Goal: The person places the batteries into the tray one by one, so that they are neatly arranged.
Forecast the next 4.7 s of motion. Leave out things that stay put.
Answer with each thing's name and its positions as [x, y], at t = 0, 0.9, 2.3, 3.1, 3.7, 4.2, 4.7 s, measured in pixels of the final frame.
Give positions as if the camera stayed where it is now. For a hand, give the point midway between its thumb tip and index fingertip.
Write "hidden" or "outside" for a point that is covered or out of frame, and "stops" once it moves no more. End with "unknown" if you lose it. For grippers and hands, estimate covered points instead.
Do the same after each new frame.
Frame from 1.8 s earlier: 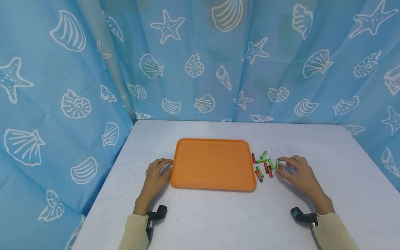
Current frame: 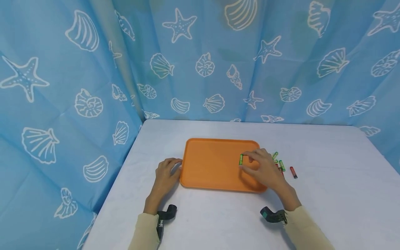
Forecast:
green battery: [241, 159] [220, 159] [196, 159] [186, 159] stops
right hand: [242, 160] [221, 160] [199, 160] [190, 161] [189, 161] [194, 159] [216, 161]

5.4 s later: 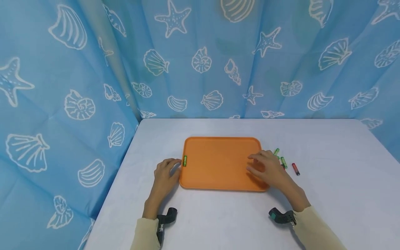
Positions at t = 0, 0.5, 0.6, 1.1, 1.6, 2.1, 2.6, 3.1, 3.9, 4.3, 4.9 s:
green battery: [273, 171] [273, 171] [273, 171] [273, 171] [274, 169] [269, 161] [251, 159] [234, 160] [208, 160] [200, 161] [191, 160]
right hand: [249, 163] [266, 161] [269, 162] [273, 170] [273, 168] [268, 161] [251, 160] [235, 160] [210, 161] [201, 161] [194, 160]

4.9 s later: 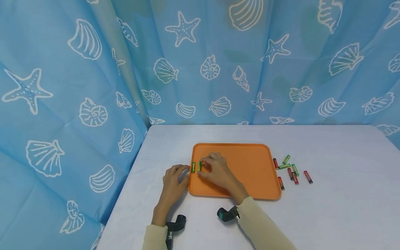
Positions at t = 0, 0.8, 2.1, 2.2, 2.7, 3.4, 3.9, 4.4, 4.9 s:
green battery: [284, 166] [284, 166] [284, 166] [284, 166] [284, 166] [286, 165] [287, 165] [279, 161] [264, 161]
right hand: [202, 166] [199, 166] [252, 162] [257, 161] [280, 161] [286, 165] [287, 164] [278, 162] [264, 161]

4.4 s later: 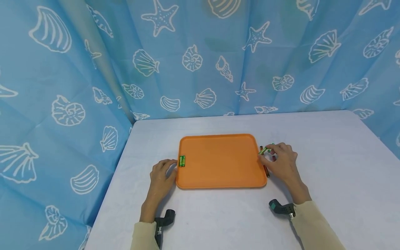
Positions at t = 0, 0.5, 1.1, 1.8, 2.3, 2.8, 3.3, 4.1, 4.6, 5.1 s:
green battery: [263, 151] [248, 151] [234, 151] [215, 153] [204, 156] [193, 159] [188, 159] stops
right hand: [263, 152] [249, 152] [236, 151] [217, 154] [206, 157] [195, 160] [190, 160] [189, 159] [195, 157] [213, 153]

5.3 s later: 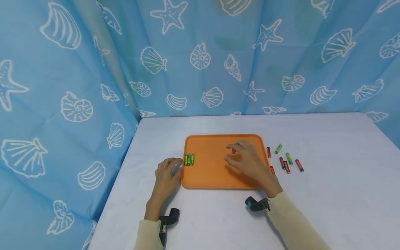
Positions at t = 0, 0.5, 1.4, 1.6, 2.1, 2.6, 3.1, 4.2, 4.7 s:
right hand: [228, 153] [252, 153] [280, 153] [285, 153] [288, 158] [291, 159] [290, 159] [291, 159] [291, 156]

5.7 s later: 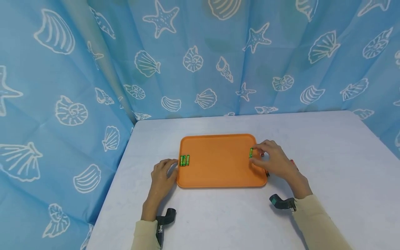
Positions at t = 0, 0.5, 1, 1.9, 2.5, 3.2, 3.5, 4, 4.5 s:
green battery: [251, 153] [230, 156] [217, 158] [202, 158] [193, 159] stops
right hand: [251, 154] [232, 157] [219, 159] [205, 159] [195, 159] [194, 159] [194, 159] [209, 152] [237, 147]

